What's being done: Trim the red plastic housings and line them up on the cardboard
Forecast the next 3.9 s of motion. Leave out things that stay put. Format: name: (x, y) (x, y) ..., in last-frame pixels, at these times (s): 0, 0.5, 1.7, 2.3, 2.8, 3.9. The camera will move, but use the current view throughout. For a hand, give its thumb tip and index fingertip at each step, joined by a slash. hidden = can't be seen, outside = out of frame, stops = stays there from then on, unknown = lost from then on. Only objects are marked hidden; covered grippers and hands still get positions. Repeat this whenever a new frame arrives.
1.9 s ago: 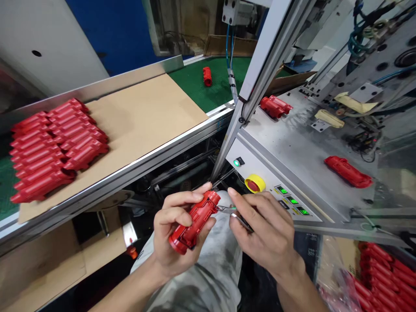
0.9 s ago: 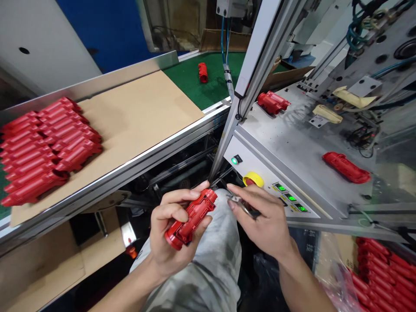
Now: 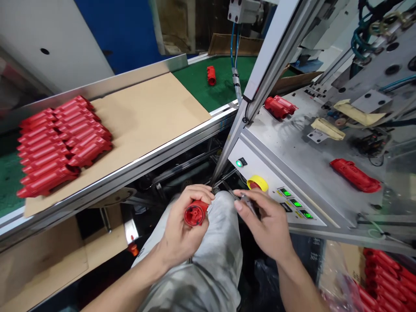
red plastic housing: (196, 213) (207, 220) (208, 219) (209, 219) (207, 212) (209, 223)
small metal cutters: (247, 202) (234, 212) (227, 220) (229, 216) (239, 210) (231, 216)
left hand: (207, 211)/(211, 204) (213, 215)/(215, 216) (206, 221)/(213, 219) (208, 218)/(213, 218) (212, 220)/(218, 211) (214, 228)/(209, 232)
right hand: (238, 203)/(235, 193) (222, 217)/(215, 214) (230, 217)/(221, 196) (227, 213)/(220, 201) (241, 217)/(236, 190) (237, 218)/(227, 195)

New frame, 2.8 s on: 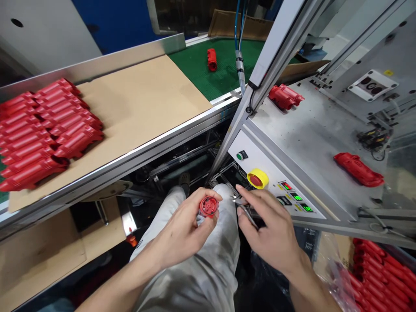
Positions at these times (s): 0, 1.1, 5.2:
red plastic housing: (208, 206) (210, 217) (103, 197)
small metal cutters: (242, 205) (234, 211) (162, 165)
left hand: (214, 214)/(220, 205) (215, 222)/(210, 226) (111, 209)/(109, 183)
right hand: (243, 211)/(239, 184) (240, 212)/(230, 190) (154, 175)/(146, 170)

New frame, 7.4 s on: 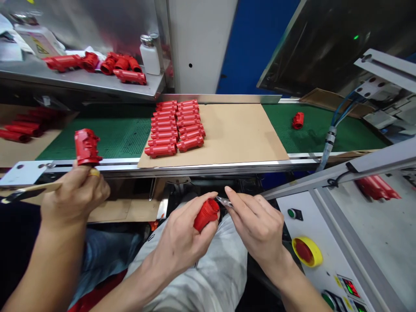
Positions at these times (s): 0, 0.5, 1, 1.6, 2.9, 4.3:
red plastic housing: (206, 214) (213, 220) (215, 218) (218, 219) (226, 227) (231, 235)
small metal cutters: (226, 203) (232, 211) (232, 210) (240, 212) (257, 220) (266, 224)
left hand: (209, 217)/(216, 195) (216, 221)/(223, 199) (216, 218)/(223, 196) (219, 219)/(230, 200) (225, 228)/(240, 212) (233, 235)/(248, 227)
right hand: (232, 204)/(227, 189) (236, 210)/(230, 193) (234, 211)/(231, 194) (236, 212)/(233, 196) (245, 221)/(244, 206) (256, 227)/(250, 213)

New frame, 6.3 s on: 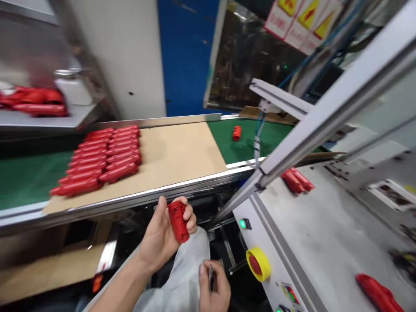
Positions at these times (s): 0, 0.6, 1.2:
red plastic housing: (178, 221) (139, 240) (125, 231)
small metal cutters: hidden (171, 274) (147, 251)
left hand: (168, 196)/(187, 204) (126, 205)/(149, 214) (115, 242)/(121, 210)

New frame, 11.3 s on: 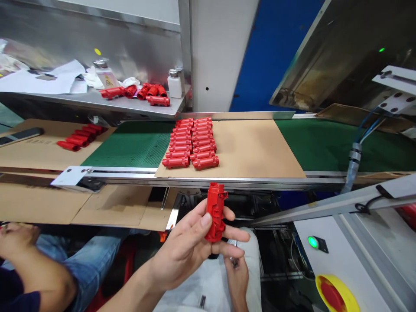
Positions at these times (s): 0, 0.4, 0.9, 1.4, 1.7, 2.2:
small metal cutters: (235, 256) (245, 245) (249, 249) (232, 241) (231, 238) (233, 238)
red plastic housing: (215, 212) (210, 220) (207, 246) (200, 255) stops
left hand: (211, 214)/(230, 215) (202, 210)/(226, 205) (202, 239)/(222, 231) (194, 252)/(213, 254) (193, 254)/(212, 248) (197, 250)/(210, 258)
right hand: (227, 252)/(230, 252) (237, 250)/(237, 242) (249, 251)/(246, 227) (244, 243)/(229, 221) (241, 242)/(228, 221) (241, 237)/(229, 221)

